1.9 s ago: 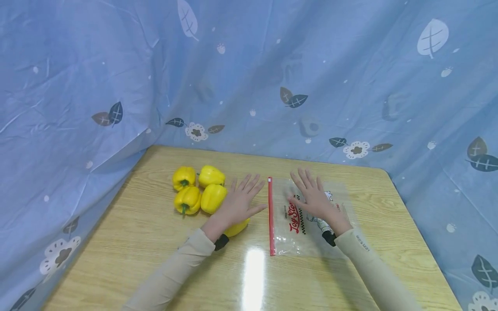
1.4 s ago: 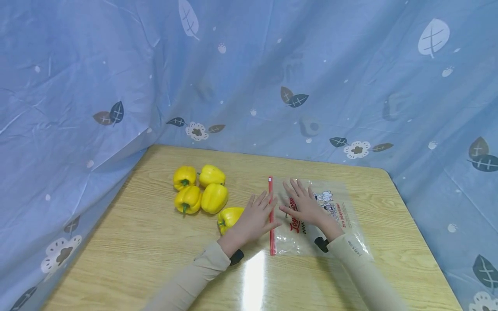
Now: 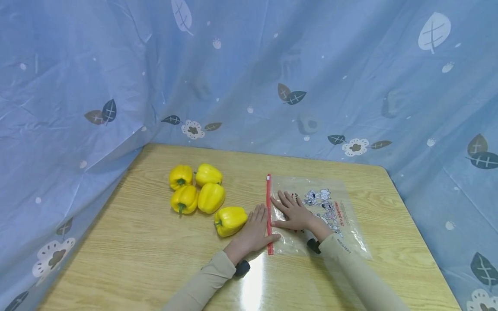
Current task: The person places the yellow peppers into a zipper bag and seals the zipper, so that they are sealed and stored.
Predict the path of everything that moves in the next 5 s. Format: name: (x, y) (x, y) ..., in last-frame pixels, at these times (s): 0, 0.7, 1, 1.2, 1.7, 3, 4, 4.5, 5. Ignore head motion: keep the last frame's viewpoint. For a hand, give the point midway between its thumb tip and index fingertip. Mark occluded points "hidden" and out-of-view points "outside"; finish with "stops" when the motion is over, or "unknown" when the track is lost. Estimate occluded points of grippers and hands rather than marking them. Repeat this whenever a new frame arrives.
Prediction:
left hand: (275, 223) (278, 217) (280, 217) (280, 217) (284, 217) (285, 217) (284, 222) stops

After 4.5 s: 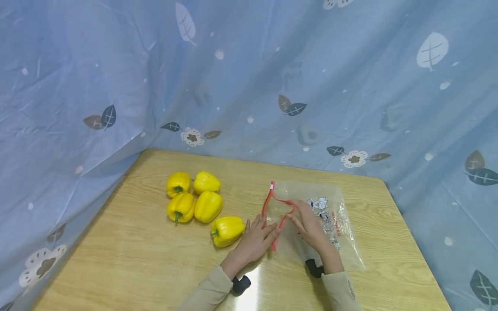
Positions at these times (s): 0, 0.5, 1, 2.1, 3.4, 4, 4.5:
yellow bell pepper: (228, 232) (228, 232) (228, 232) (230, 231) (256, 221) (267, 227) (273, 230)
left hand: (280, 228) (281, 231) (262, 234) (229, 235) (253, 222) (267, 227) (273, 230)

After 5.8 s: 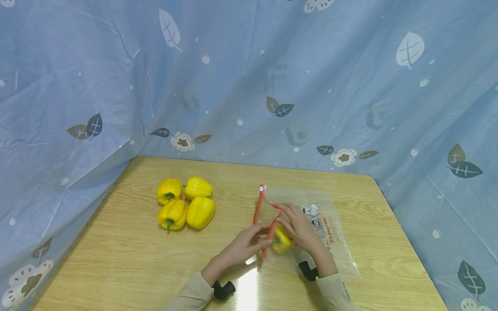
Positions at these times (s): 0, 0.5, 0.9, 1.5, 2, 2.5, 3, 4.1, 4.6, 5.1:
left hand: (274, 235) (271, 234) (259, 227) (228, 220) (205, 220) (186, 218) (176, 219) (175, 217) (169, 219) (173, 215)

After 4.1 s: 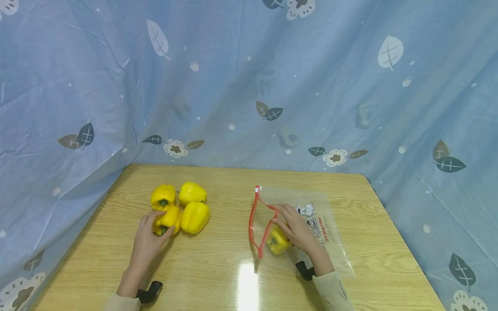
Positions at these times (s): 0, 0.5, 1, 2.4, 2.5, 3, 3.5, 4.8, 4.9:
yellow bell pepper: (168, 220) (164, 221) (169, 216) (209, 217) (212, 217) (224, 218) (239, 223) (254, 225) (254, 224)
left hand: (169, 222) (163, 224) (167, 220) (210, 220) (213, 219) (225, 221) (240, 226) (258, 228) (258, 228)

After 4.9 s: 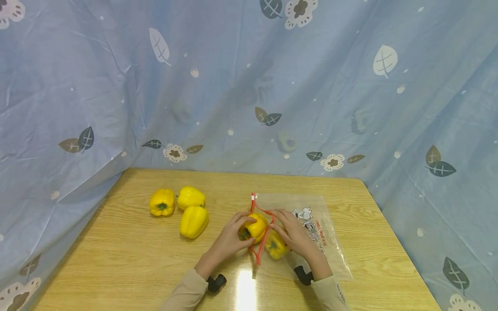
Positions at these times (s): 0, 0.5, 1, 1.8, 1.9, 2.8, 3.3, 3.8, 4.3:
yellow bell pepper: (253, 228) (255, 226) (256, 225) (261, 222) (262, 222) (266, 222) stops
left hand: (257, 232) (256, 227) (250, 226) (257, 222) (258, 222) (265, 222) (256, 221) (246, 218) (232, 218)

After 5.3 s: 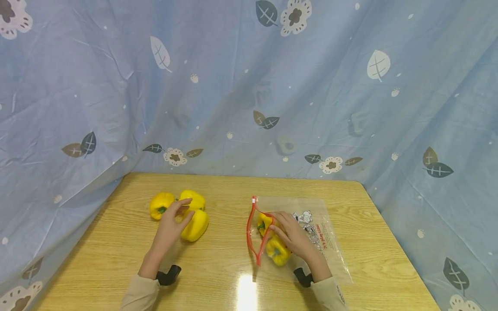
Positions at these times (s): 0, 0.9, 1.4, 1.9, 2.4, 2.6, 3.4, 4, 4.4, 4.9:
yellow bell pepper: (161, 206) (163, 206) (163, 206) (163, 205) (160, 204) (159, 202) (165, 197) (183, 197) (193, 198) (207, 202)
left hand: (193, 208) (164, 208) (163, 207) (165, 204) (161, 204) (161, 203) (166, 198) (185, 199) (196, 201) (209, 205)

